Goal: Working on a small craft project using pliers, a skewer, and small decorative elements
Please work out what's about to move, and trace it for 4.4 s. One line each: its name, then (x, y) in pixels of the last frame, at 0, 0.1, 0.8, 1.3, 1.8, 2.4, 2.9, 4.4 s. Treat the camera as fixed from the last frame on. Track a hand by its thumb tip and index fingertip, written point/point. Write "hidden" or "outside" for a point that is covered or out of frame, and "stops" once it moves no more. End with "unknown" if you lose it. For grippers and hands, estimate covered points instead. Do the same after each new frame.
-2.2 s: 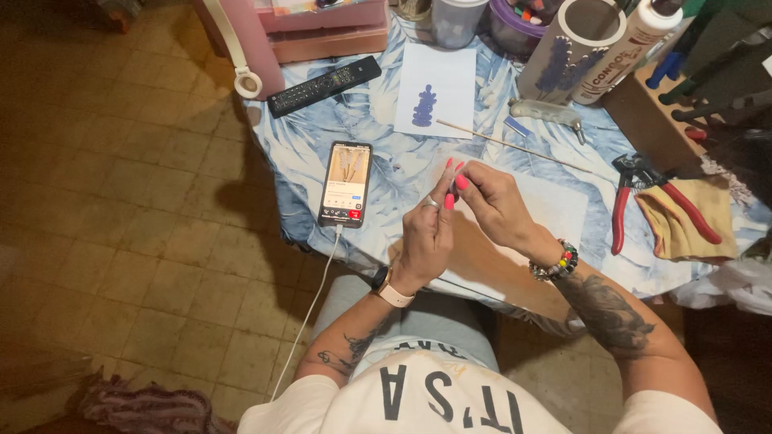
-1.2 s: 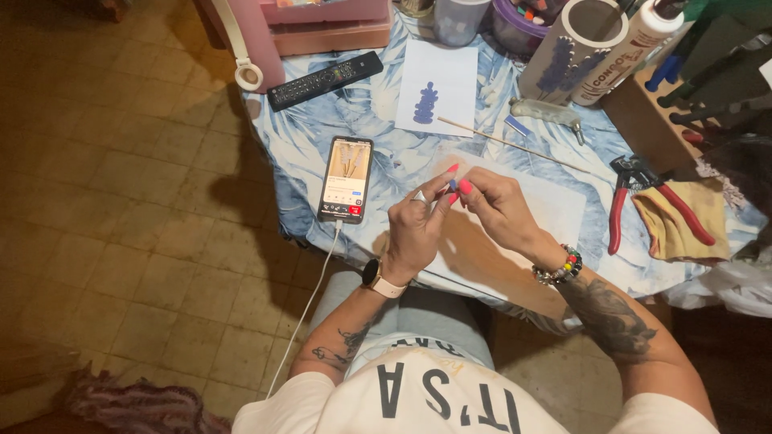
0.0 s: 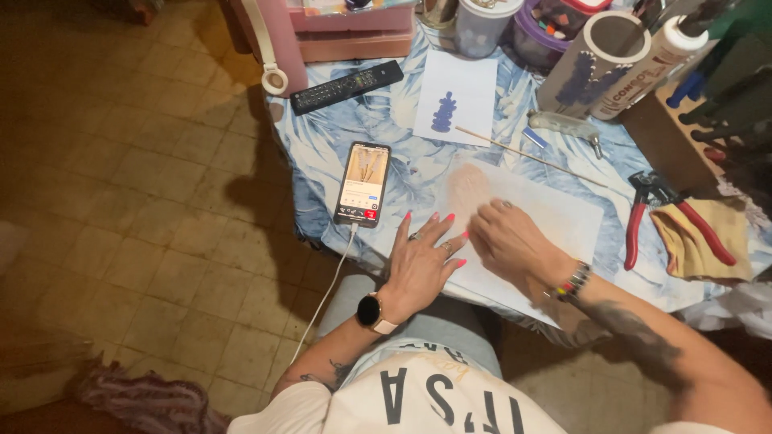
left hand: (463, 261)/(465, 241) (462, 262)/(466, 241) (460, 261)/(466, 240) (461, 262)/(465, 240) (459, 261)/(464, 240) (467, 234)/(467, 223) (470, 261)/(468, 240) (472, 270)/(472, 245)
right hand: (472, 232)/(480, 234) (493, 262)/(499, 256) (494, 240)/(494, 229) (482, 221)/(486, 217) (476, 219)/(484, 216) (474, 222)/(477, 235) (479, 220)/(486, 219) (553, 240)/(556, 242)

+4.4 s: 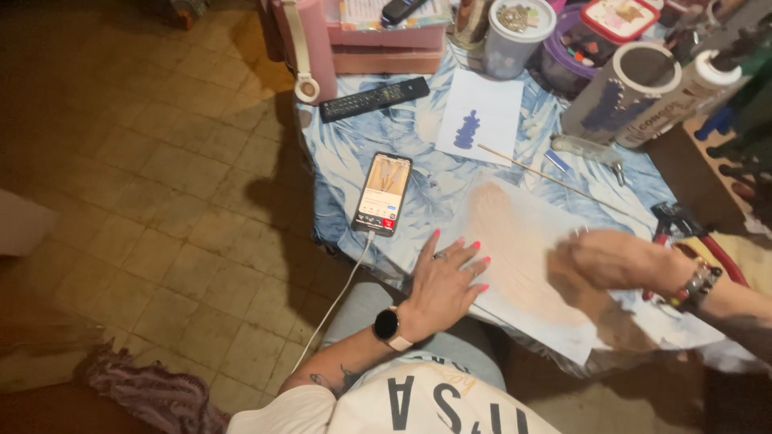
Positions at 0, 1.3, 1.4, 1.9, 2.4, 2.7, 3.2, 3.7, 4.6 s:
left hand: (485, 288)/(487, 264) (481, 219)/(496, 218) (480, 222)/(495, 215) (485, 280)/(483, 254) (482, 282)/(480, 257) (493, 259)/(495, 232) (491, 221)/(492, 239) (475, 218)/(494, 212) (480, 236)/(499, 215)
right hand: (569, 265)/(572, 267) (498, 220)/(484, 234) (498, 219)/(484, 234) (486, 210)/(496, 214) (549, 289)/(541, 289) (520, 267)/(526, 269) (503, 236)/(487, 244) (493, 223)/(476, 232) (496, 228)/(482, 241)

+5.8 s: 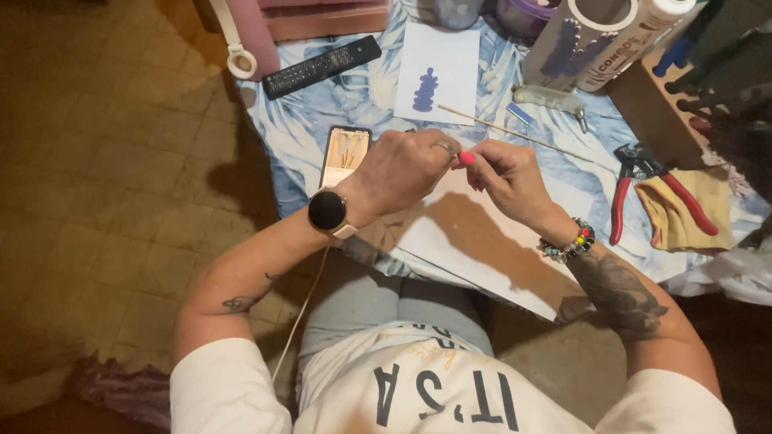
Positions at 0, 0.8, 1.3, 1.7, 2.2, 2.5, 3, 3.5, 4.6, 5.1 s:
small blue mosaic piece: (457, 158) hidden hidden hidden hidden (424, 65) stops
left hand: (451, 151)/(438, 161) (415, 41)/(405, 59) (419, 53)/(417, 57) (420, 53)/(415, 56) (410, 60)/(412, 59) (406, 60)/(411, 65) (404, 62)/(416, 63) (403, 63)/(415, 61) (404, 65)/(417, 60) (381, 73)/(378, 76)
right hand: (465, 153)/(468, 179) (462, 104)/(465, 115) (471, 108)/(473, 115) (475, 111)/(478, 118) (482, 111)/(488, 121) (482, 116)/(487, 124) (482, 121)/(481, 124) (482, 123)/(483, 127) (482, 122)/(485, 127) (419, 141)/(413, 138)

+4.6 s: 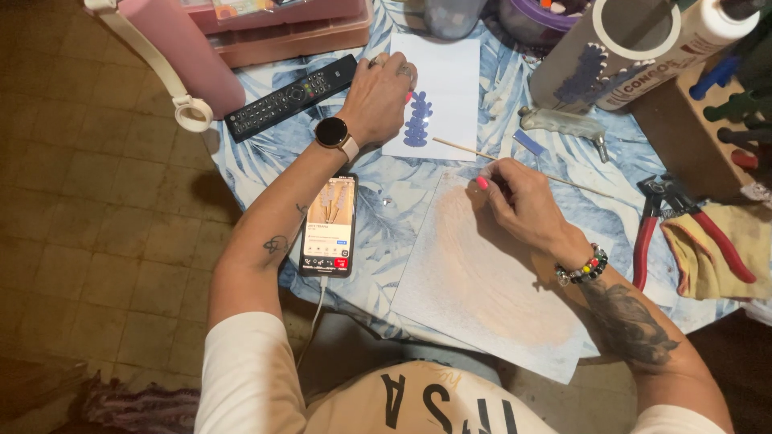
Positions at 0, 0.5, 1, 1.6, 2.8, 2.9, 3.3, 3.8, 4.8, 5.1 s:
small blue mosaic piece: hidden hidden hidden hidden (481, 258) (477, 257) (476, 256) (475, 256) (456, 259) (454, 260)
left hand: (390, 100)/(406, 92) (361, 140)/(358, 144) (341, 206)/(344, 195) (489, 252)/(480, 274) (472, 274)/(477, 255) (471, 273)/(474, 256) (470, 270)/(470, 255) (467, 269)/(470, 254) (449, 269)/(452, 254) (447, 274)/(450, 259)
right hand: (486, 181)/(489, 186) (412, 208)/(405, 202) (401, 209)/(397, 200) (512, 288)/(501, 274) (488, 245)/(483, 270) (483, 245)/(479, 270) (482, 244)/(478, 269) (488, 247)/(479, 274) (461, 242)/(460, 268) (460, 245)/(459, 271)

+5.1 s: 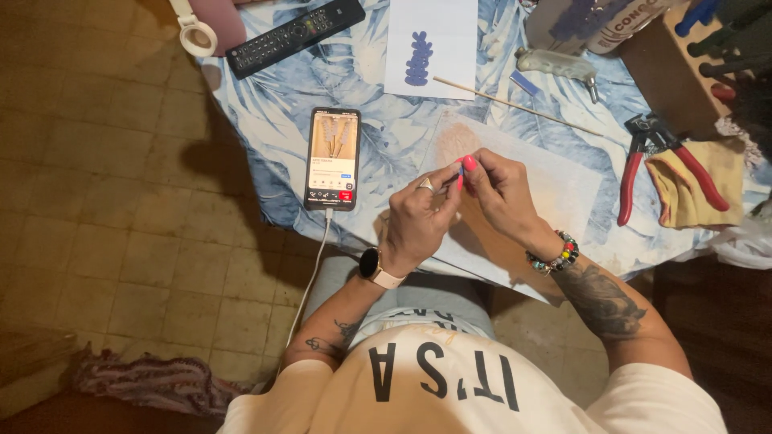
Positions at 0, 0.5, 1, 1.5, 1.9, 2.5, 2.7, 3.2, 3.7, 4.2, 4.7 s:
left hand: (455, 182)/(458, 167) (460, 190)/(464, 173) (459, 185)/(462, 168) (458, 184)/(459, 168) (457, 185)/(459, 168) (456, 188)/(461, 169) (459, 192)/(464, 174) (418, 200)/(406, 172) (362, 191)/(346, 168) (369, 187)/(359, 166) (444, 189)/(446, 170)
right hand: (467, 157)/(464, 186) (471, 160)/(470, 188) (475, 159)/(471, 192) (467, 166)/(466, 198) (472, 166)/(468, 197) (469, 171)/(467, 199) (469, 174)/(470, 201) (457, 120)/(458, 124) (388, 124)/(386, 116) (437, 134)/(439, 124) (547, 93)/(556, 85)

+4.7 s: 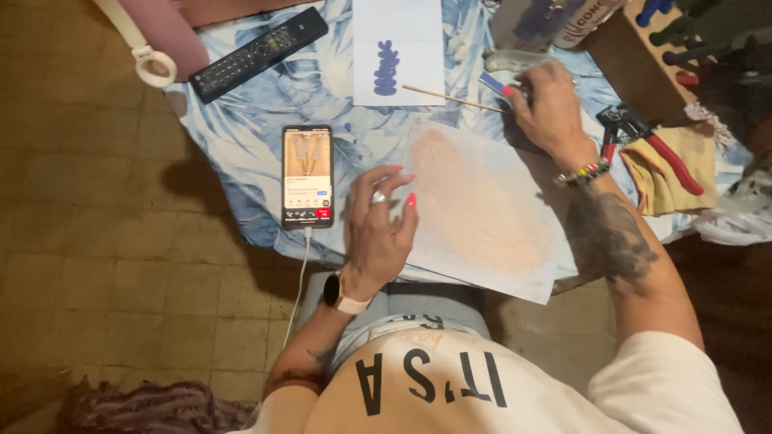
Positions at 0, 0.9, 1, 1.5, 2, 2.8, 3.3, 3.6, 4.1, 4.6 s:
blue rectangular tile strip: (495, 84) (497, 93) (498, 94) (506, 103) (504, 96) (506, 91) (509, 91) (512, 89) (515, 83) (513, 75)
red-handled cutting pliers: (632, 140) (648, 138) (645, 137) (695, 129) (624, 109) (567, 95) (567, 97) (568, 95) (572, 92) (577, 87)
left hand: (410, 198)/(410, 179) (496, 89)/(495, 97) (495, 86)/(493, 91) (501, 98)/(500, 114) (500, 90)/(493, 105) (506, 86)/(510, 95) (507, 85)/(510, 96) (514, 83)/(516, 96) (512, 74)/(515, 82) (505, 75)/(516, 65)
right hand: (511, 90)/(520, 81) (602, 144)/(634, 151) (601, 147)/(621, 158) (692, 132)/(714, 163) (611, 133)/(599, 106) (572, 120)/(568, 98) (571, 124)/(569, 106) (574, 120)/(571, 102) (578, 118)/(576, 104) (583, 114)/(579, 98)

